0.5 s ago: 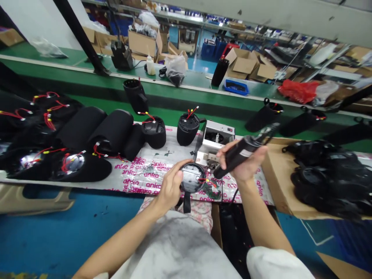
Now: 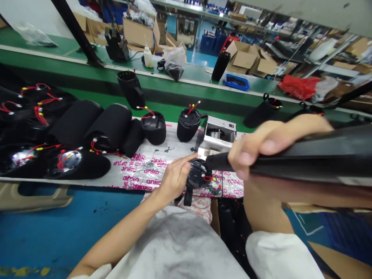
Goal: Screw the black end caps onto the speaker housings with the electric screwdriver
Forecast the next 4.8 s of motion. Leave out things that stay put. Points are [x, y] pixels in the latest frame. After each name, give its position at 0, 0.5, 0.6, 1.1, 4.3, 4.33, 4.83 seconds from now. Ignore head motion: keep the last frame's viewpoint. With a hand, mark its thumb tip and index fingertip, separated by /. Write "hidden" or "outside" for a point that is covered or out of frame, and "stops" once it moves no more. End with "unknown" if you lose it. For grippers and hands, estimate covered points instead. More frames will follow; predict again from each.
black electric screwdriver: [302, 157] [257, 142] [250, 141] [227, 126] [300, 161] [287, 159] [247, 157]
black cylindrical speaker housing: [196, 174] [198, 174] [197, 174] [196, 176] [188, 176] stops
left hand: [188, 162]/[198, 156] [187, 162]/[198, 157] [187, 161]/[198, 158] [205, 195]/[191, 157] [184, 190]/[185, 167] [181, 188]/[184, 169] [188, 191]/[182, 179]

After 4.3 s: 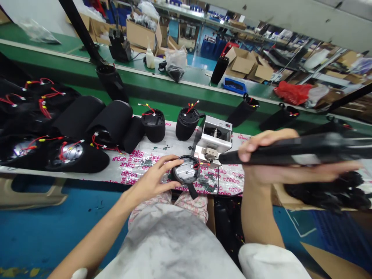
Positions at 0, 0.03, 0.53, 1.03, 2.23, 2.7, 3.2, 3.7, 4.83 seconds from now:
black electric screwdriver: [285, 152] [274, 150] [241, 151] [255, 173] [249, 171] [244, 169] [250, 171] [245, 174] hidden
left hand: [181, 184]/[183, 162] [178, 182]/[182, 164] [185, 186]/[180, 173] [186, 185]/[181, 174] [187, 184]/[183, 174] [187, 185]/[187, 175] [187, 184]/[188, 180] [185, 184]/[187, 180] [186, 186]/[185, 172]
right hand: [349, 160]/[256, 145] [349, 160]/[256, 145] [294, 142]/[235, 147] [272, 167]/[243, 176] [274, 160]/[231, 171] [249, 165]/[223, 172] [271, 167]/[234, 172] [281, 160]/[226, 179] unknown

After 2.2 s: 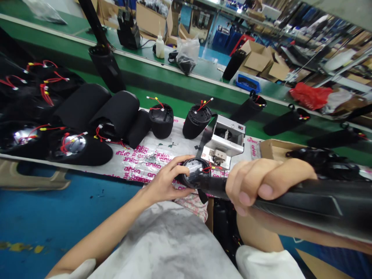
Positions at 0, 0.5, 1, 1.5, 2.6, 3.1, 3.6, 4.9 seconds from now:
black electric screwdriver: [296, 201] [290, 200] [302, 204] [296, 208] hidden hidden [287, 186] [245, 192]
black cylindrical speaker housing: [193, 173] [194, 173] [193, 173] [193, 173] [193, 173] [191, 174] [180, 139] [158, 80]
left hand: [193, 188]/[190, 177] [193, 188]/[195, 179] [193, 188]/[194, 184] [191, 187]/[194, 183] [191, 190]/[192, 176] [193, 190]/[192, 179] [177, 159]/[149, 138] [198, 130]/[207, 100]
right hand: [338, 194]/[268, 197] [297, 195]/[256, 197] [338, 207]/[276, 202] [363, 202]/[265, 209] unknown

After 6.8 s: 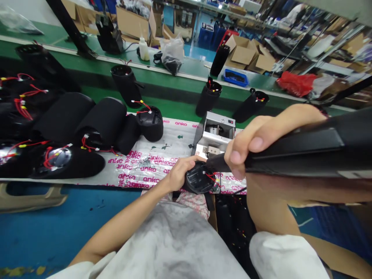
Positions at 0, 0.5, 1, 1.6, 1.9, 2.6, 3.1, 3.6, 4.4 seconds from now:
black electric screwdriver: [302, 153] [289, 146] [271, 140] [274, 146] [277, 140] [332, 155] [235, 146] [241, 144] [269, 138]
black cylindrical speaker housing: [199, 178] [199, 178] [200, 179] [199, 179] [198, 179] [186, 181] [183, 178] [196, 177] [198, 180]
left hand: [195, 160]/[207, 165] [196, 159]/[207, 165] [197, 161]/[209, 166] [196, 161]/[206, 169] [196, 161]/[204, 172] [194, 165]/[203, 175] [177, 174]/[180, 158] [191, 165]/[201, 161] [189, 174]/[197, 164]

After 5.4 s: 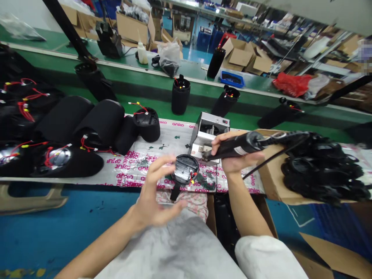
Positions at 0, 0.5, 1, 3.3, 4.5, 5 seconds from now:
black electric screwdriver: [235, 146] [291, 152] [240, 156] [302, 158] hidden hidden
right hand: [271, 149]/[220, 140] outside/[286, 132] unknown

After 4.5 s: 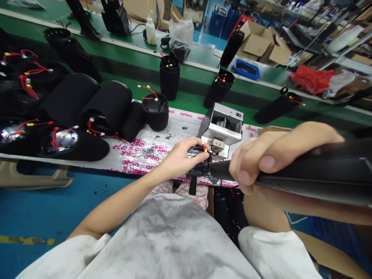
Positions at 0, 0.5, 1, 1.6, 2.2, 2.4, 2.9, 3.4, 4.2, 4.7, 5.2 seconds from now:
black electric screwdriver: hidden hidden hidden [252, 172] [240, 171] [240, 169] [240, 167] [242, 168] [323, 162] [249, 140] hidden
black cylindrical speaker housing: [199, 160] [198, 160] [197, 161] [178, 163] [214, 83] [207, 80] [201, 76] stops
black cylindrical speaker housing: [170, 77] [170, 77] [170, 77] [170, 77] [170, 77] [170, 77] [160, 65] [160, 28] [189, 162] [194, 162] [200, 161]
left hand: [209, 154]/[209, 152] [209, 154]/[208, 152] [209, 154]/[209, 151] [179, 140]/[177, 144] [198, 63]/[193, 62] [195, 66]/[191, 59] [171, 57]/[151, 37] [162, 61]/[143, 7] [178, 176]/[184, 138] [187, 150]/[197, 146] [204, 153]/[211, 152]

